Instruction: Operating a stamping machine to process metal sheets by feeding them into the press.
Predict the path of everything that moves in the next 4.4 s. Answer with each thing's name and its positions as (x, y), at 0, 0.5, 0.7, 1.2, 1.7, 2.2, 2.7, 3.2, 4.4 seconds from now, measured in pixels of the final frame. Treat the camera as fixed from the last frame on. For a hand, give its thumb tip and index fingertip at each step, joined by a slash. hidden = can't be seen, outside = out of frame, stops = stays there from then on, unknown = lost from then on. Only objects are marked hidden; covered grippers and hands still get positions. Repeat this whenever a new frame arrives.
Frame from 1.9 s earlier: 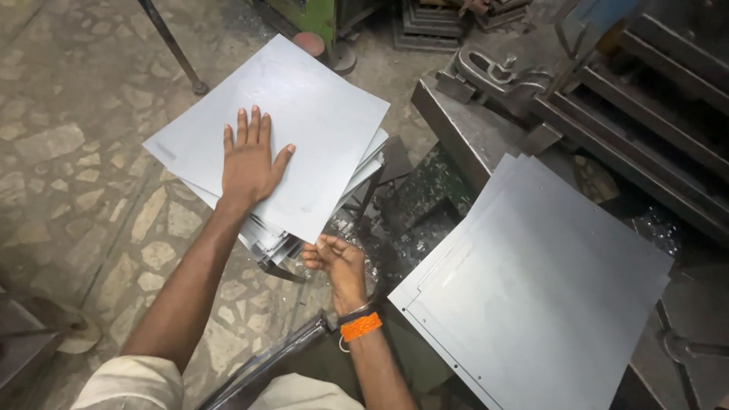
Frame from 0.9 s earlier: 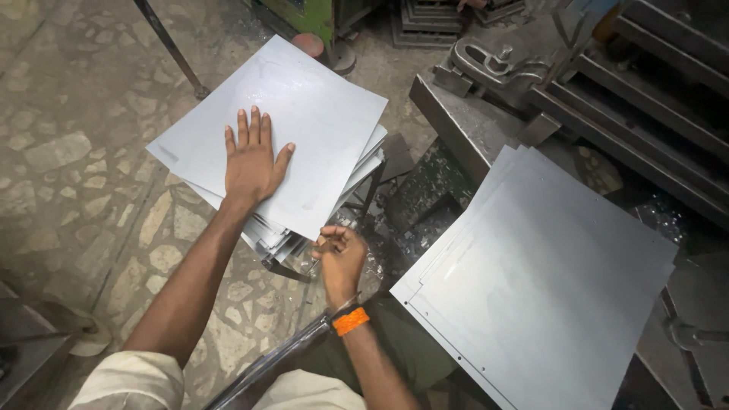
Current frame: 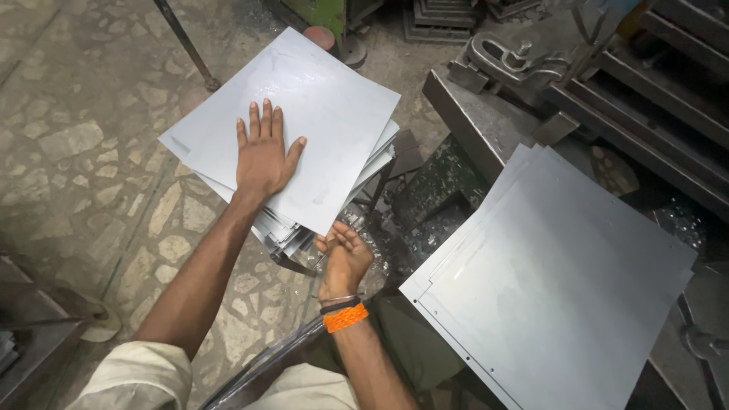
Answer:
grey metal sheet: (288, 124) (288, 124) (288, 124) (295, 132) (297, 132) (292, 121) (303, 144) (305, 123) (296, 129)
left hand: (304, 139)/(277, 113) (302, 137)/(277, 111) (303, 138)/(277, 112) (305, 139)/(277, 114) (318, 148)/(287, 118) (325, 114)/(298, 79) (323, 141)/(294, 93) (254, 101)/(226, 75) (412, 93)/(413, 63)
right hand: (330, 234)/(336, 224) (328, 236)/(337, 225) (331, 241)/(336, 224) (329, 239)/(335, 217) (332, 236)/(338, 213) (366, 242)/(363, 229) (351, 242)/(349, 236) (316, 213)/(320, 211) (322, 170)/(357, 166)

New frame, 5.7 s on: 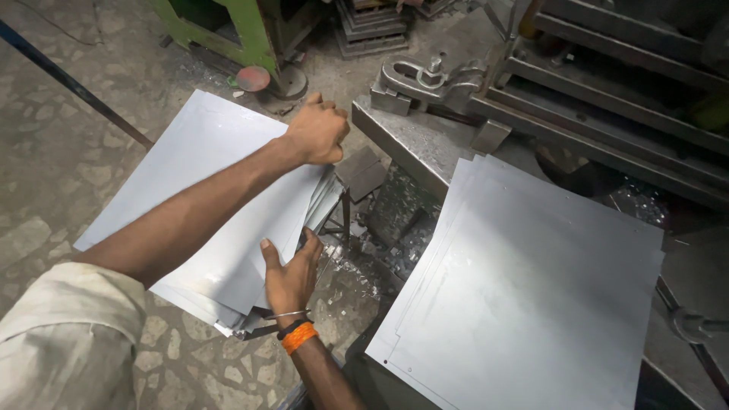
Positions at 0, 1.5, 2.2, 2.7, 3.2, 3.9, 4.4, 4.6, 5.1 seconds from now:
grey metal sheet: (233, 205) (244, 231) (547, 258) (610, 199) (614, 197) (596, 196) (594, 208) (582, 216) (539, 297)
left hand: (331, 144)/(335, 143) (220, 198)/(177, 170) (474, 251)/(467, 225) (555, 185)/(529, 166) (570, 184)/(548, 170) (558, 186)/(541, 167) (544, 185)/(531, 161) (478, 163)/(517, 181) (449, 264)/(474, 246)
right hand: (264, 243)/(302, 231) (259, 268)/(284, 258) (650, 321)/(673, 301) (693, 265)/(682, 248) (681, 268)/(693, 242) (693, 243)/(686, 231) (701, 249)/(684, 238) (673, 259)/(688, 249) (563, 264)/(641, 202)

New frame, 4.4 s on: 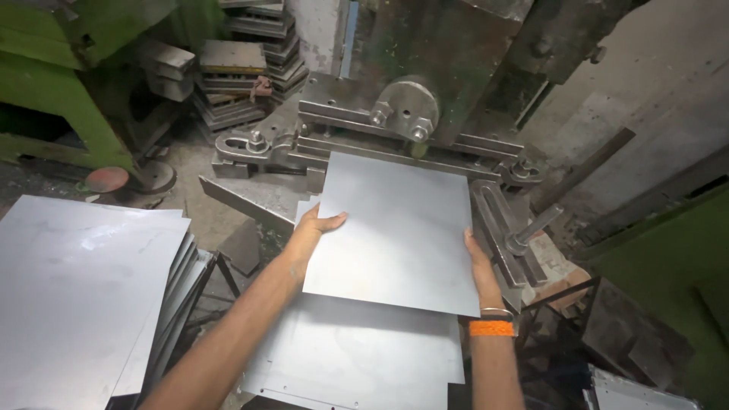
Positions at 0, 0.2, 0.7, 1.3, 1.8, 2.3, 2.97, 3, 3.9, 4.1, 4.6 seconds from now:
grey metal sheet: (395, 228) (389, 237) (379, 309) (404, 225) (404, 221) (397, 228) (372, 237) (367, 247) (371, 333) stops
grey metal sheet: (77, 296) (77, 296) (77, 296) (77, 296) (77, 296) (77, 296) (77, 296) (77, 296) (80, 326) (118, 315) (355, 256)
left hand: (343, 221)/(337, 206) (300, 217)/(338, 223) (301, 305)/(326, 285) (342, 211)/(335, 199) (346, 208)/(341, 196) (347, 208)/(341, 198) (346, 222)/(336, 210) (343, 228)/(332, 216) (146, 295)/(121, 278) (81, 284)/(53, 263) (295, 257)/(302, 244)
right hand: (471, 236)/(466, 232) (452, 248)/(462, 238) (369, 274)/(401, 215) (469, 246)/(465, 236) (467, 257)/(464, 243) (474, 253)/(466, 241) (460, 253)/(471, 248) (458, 261)/(471, 255) (159, 328)/(176, 315) (169, 313)/(177, 297) (438, 284)/(437, 272)

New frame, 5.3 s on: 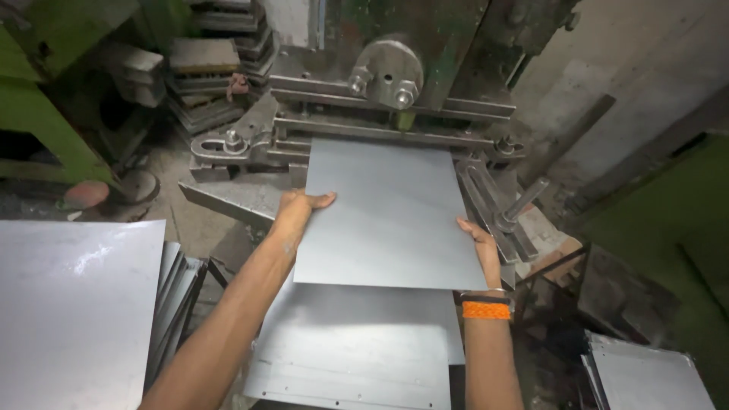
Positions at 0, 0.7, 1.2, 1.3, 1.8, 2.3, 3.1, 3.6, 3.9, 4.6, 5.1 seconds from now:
grey metal sheet: (386, 208) (383, 214) (380, 231) (369, 262) (357, 307) (384, 215) (383, 213) (382, 221) (378, 221) (367, 334) (367, 334)
grey metal sheet: (63, 317) (63, 317) (63, 317) (63, 317) (63, 317) (63, 317) (63, 317) (63, 317) (63, 317) (63, 317) (87, 340)
left hand: (335, 202)/(325, 190) (331, 207)/(322, 193) (305, 224)/(326, 227) (256, 235)/(324, 241) (296, 309)/(311, 293) (322, 216)/(322, 208) (325, 210)/(321, 203) (331, 215)/(324, 203) (329, 213)/(324, 199) (167, 231)/(118, 203) (108, 326)/(62, 326)
right hand: (460, 238)/(456, 222) (466, 225)/(463, 221) (444, 244)/(454, 231) (432, 266)/(443, 245) (372, 264)/(391, 218) (459, 233)/(458, 224) (464, 236)/(460, 221) (463, 236)/(458, 222) (448, 222)/(451, 211) (309, 279)/(324, 239) (174, 329)/(187, 303)

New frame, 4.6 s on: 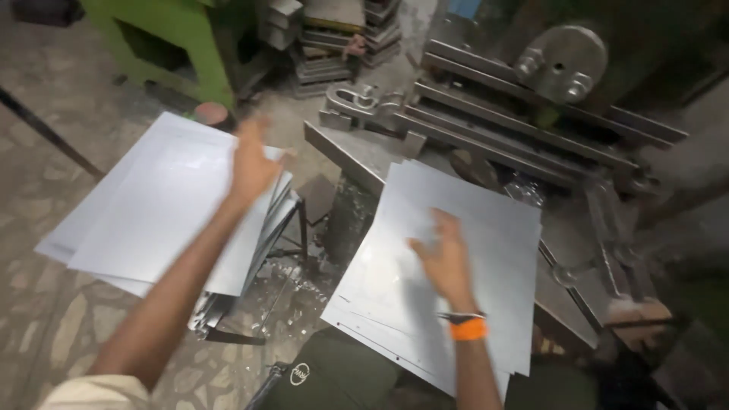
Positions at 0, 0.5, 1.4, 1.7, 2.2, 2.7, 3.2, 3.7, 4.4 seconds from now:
grey metal sheet: (182, 207) (224, 226) (494, 206) (507, 204) (499, 208) (496, 210) (429, 269) (453, 256) (499, 200)
left hand: (296, 155)/(267, 117) (228, 220)/(193, 206) (441, 193)/(433, 161) (457, 192)/(447, 162) (452, 192)/(443, 162) (445, 191)/(440, 175) (369, 216)/(402, 225) (372, 226)/(384, 224) (449, 177)/(442, 161)
right hand: (409, 244)/(434, 212) (278, 243)/(291, 225) (575, 248)/(577, 241) (594, 244)/(584, 237) (583, 250)/(576, 244) (579, 255)/(570, 251) (501, 233)/(495, 197) (526, 254)/(567, 235) (572, 231)/(571, 218)

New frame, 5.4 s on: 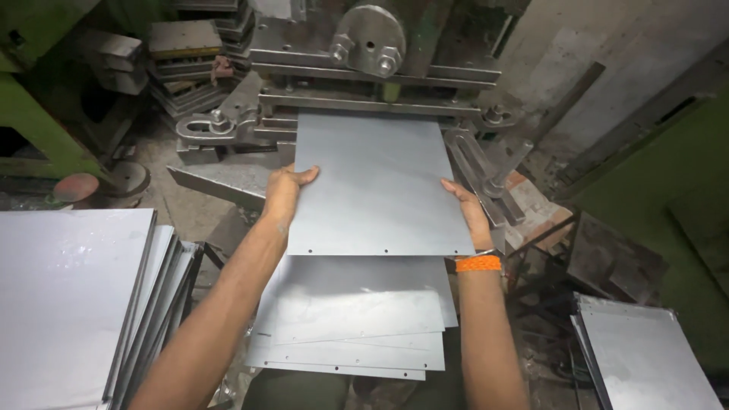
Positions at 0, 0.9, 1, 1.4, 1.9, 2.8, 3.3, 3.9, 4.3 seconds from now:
grey metal sheet: (375, 180) (377, 186) (371, 193) (338, 260) stops
grey metal sheet: (57, 302) (57, 302) (57, 302) (57, 302) (11, 340) (342, 207) (374, 177) stops
left hand: (322, 174)/(313, 164) (320, 179)/(316, 168) (318, 191)/(307, 181) (197, 208)/(161, 186) (127, 307)/(65, 299) (292, 203)/(289, 186) (324, 174)/(313, 157) stops
right hand: (451, 181)/(449, 178) (443, 185)/(441, 182) (436, 197)/(436, 193) (341, 239)/(355, 199) (150, 313)/(190, 288) (416, 213)/(423, 198) (440, 190)/(432, 181) (446, 192)/(440, 176) (451, 176)/(445, 172)

